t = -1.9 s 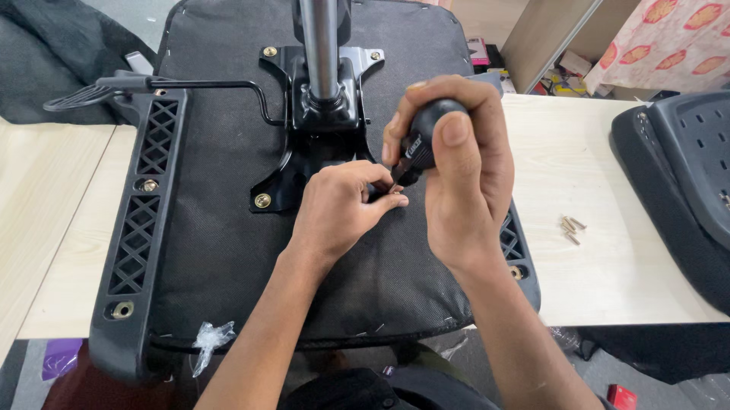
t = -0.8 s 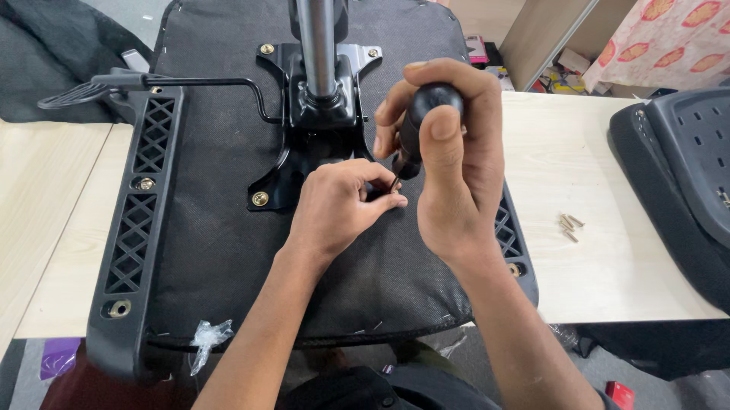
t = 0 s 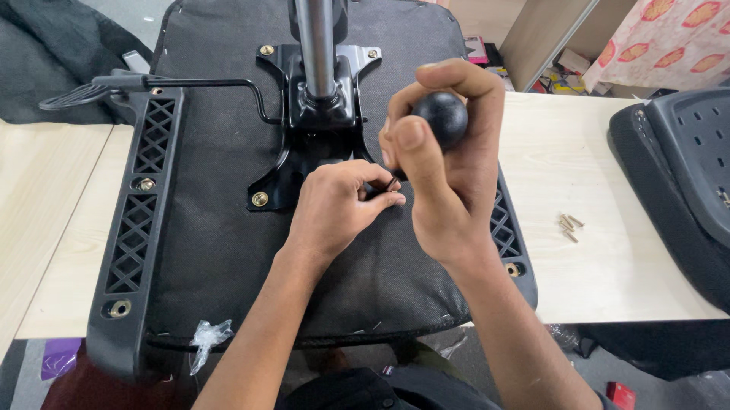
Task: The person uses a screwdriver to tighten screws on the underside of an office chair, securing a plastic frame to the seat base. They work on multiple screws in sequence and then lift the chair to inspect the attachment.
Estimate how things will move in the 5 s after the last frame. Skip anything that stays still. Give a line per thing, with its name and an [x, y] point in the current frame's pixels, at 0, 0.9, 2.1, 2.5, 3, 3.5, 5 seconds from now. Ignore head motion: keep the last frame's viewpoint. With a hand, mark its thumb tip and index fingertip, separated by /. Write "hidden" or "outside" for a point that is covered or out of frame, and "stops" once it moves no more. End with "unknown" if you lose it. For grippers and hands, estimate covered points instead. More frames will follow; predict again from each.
black-handled screwdriver: [431, 128] [399, 132] [401, 142] [427, 142] [585, 112] [660, 111] [605, 115]
left hand: [402, 200]/[393, 185] [400, 203]/[392, 190] [402, 202]/[391, 188] [409, 202]/[395, 185] [449, 202]/[433, 190] [495, 150]/[489, 144] [494, 151]/[491, 154]
right hand: [415, 126]/[425, 94] [420, 144]/[406, 70] [429, 142]/[403, 104] [458, 143]/[439, 110] [729, 90]/[591, 85] outside/[652, 103] outside/[595, 116]

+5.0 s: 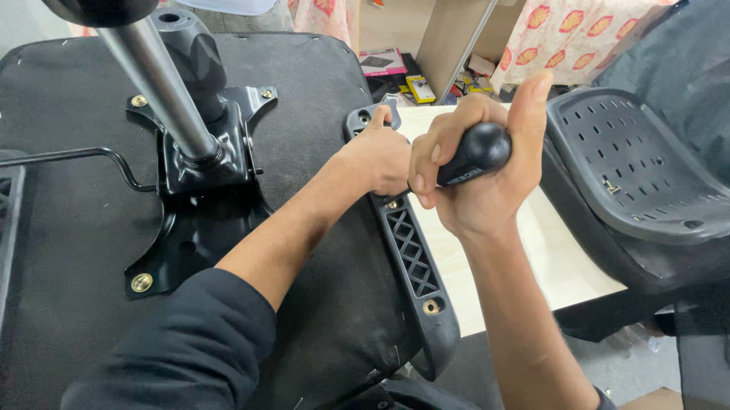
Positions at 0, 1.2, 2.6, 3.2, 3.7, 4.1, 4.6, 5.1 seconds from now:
black-handled screwdriver: [463, 163] [465, 151] [412, 116] [423, 119] [413, 113] [426, 121] [419, 130] [424, 132]
left hand: [401, 178]/[400, 180] [409, 177]/[389, 174] [402, 186]/[403, 179] [409, 195]/[404, 184] [417, 192]/[408, 179] [391, 189]/[392, 183] [414, 199]/[407, 183] [394, 190]/[396, 183]
right hand: [561, 88]/[455, 164] [588, 99]/[469, 139] [443, 68]/[414, 98] [464, 68]/[436, 94] [447, 50]/[434, 74] [465, 68]/[432, 100] [440, 73]/[414, 127] [467, 92]/[433, 107]

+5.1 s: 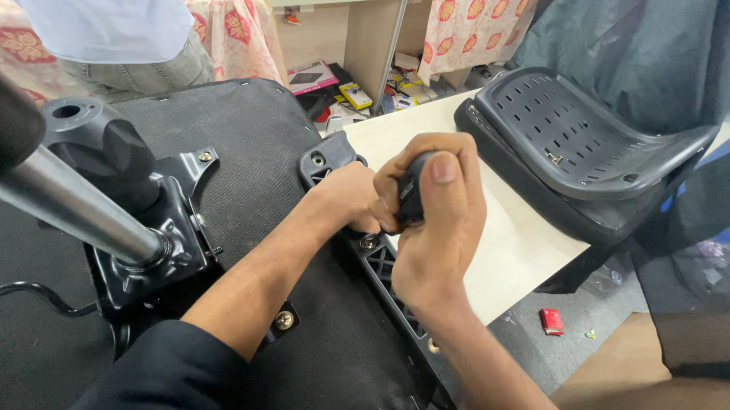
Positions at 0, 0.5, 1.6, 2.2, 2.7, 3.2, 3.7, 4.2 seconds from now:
black-handled screwdriver: [409, 197] [410, 177] [415, 185] [398, 177] [427, 172] [398, 163] [416, 172] [417, 172]
left hand: [370, 225]/[370, 216] [397, 224]/[378, 212] [388, 232]/[374, 214] [401, 223]/[380, 212] [391, 227]/[374, 215] [398, 220]/[381, 207] [395, 229]/[373, 213] [388, 229]/[377, 214]
right hand: [451, 153]/[410, 165] [436, 115]/[422, 141] [456, 132]/[417, 146] [435, 112]/[402, 132] [472, 114]/[417, 163] [442, 102]/[398, 124] [445, 125]/[420, 134] [465, 119]/[413, 146]

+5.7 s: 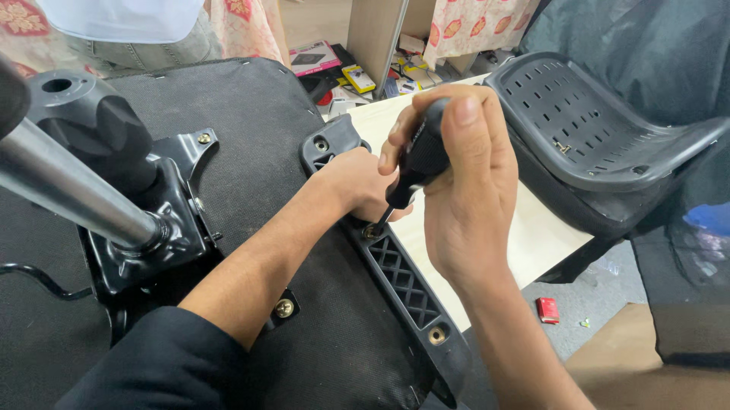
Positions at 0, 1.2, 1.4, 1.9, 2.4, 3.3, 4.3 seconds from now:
black-handled screwdriver: [421, 157] [430, 167] [443, 155] [447, 159] [446, 162] [461, 159] [452, 161]
left hand: [407, 214]/[385, 194] [388, 216]/[380, 202] [396, 212]/[386, 201] [403, 213]/[376, 202] [398, 216]/[380, 207] stops
right hand: [468, 93]/[425, 113] [500, 111]/[424, 131] [505, 80]/[436, 136] [504, 89]/[456, 121] [480, 95]/[437, 146] [511, 102]/[454, 148] [501, 113]/[444, 148]

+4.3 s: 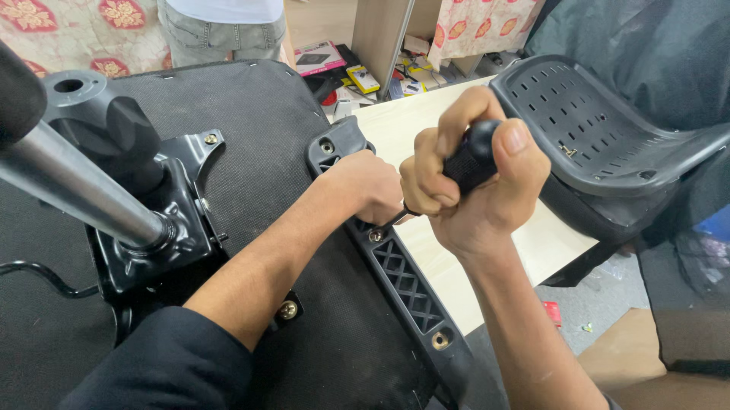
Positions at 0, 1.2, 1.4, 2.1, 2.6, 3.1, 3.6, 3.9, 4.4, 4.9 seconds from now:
black-handled screwdriver: [464, 167] [451, 171] [457, 157] [475, 175] [442, 165] [445, 176] [428, 169] [445, 183] [415, 174] [465, 188]
left hand: [398, 218]/[380, 209] [411, 217]/[380, 204] [408, 211]/[379, 205] [396, 204]/[378, 203] [391, 205]/[382, 203] [386, 208]/[384, 207] [396, 217]/[386, 209] [384, 211]/[379, 209] [391, 212]/[395, 199] [383, 212]/[374, 216]
right hand: [515, 121]/[455, 154] [499, 110]/[463, 131] [523, 103]/[460, 122] [558, 130]/[488, 153] [514, 125]/[451, 122] [489, 123]/[453, 141] [461, 118]/[449, 99] [483, 128]/[463, 145] [450, 128]/[440, 122] [499, 133]/[463, 167]

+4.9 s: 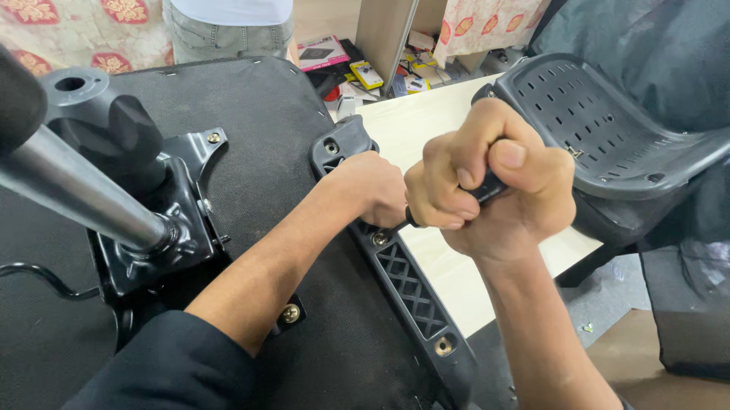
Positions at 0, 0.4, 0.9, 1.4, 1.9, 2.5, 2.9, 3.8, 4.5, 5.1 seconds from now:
black-handled screwdriver: [479, 190] [438, 174] [475, 196] [436, 176] [468, 183] [454, 185] [480, 193] [464, 173] [454, 178] [437, 168]
left hand: [388, 210]/[379, 214] [401, 218]/[395, 200] [391, 209]/[384, 208] [392, 217]/[390, 205] [376, 215]/[374, 215] [390, 213]/[382, 208] [378, 214]/[375, 213] [388, 216]/[389, 211] [396, 211]/[392, 207] [395, 217]/[393, 204]
right hand: [517, 136]/[478, 169] [482, 105]/[459, 118] [512, 142]/[472, 183] [485, 136]/[450, 130] [501, 132]/[461, 178] [504, 126]/[460, 149] [508, 148]/[475, 186] [506, 110]/[454, 164] [496, 121]/[458, 152] [463, 107]/[446, 124]

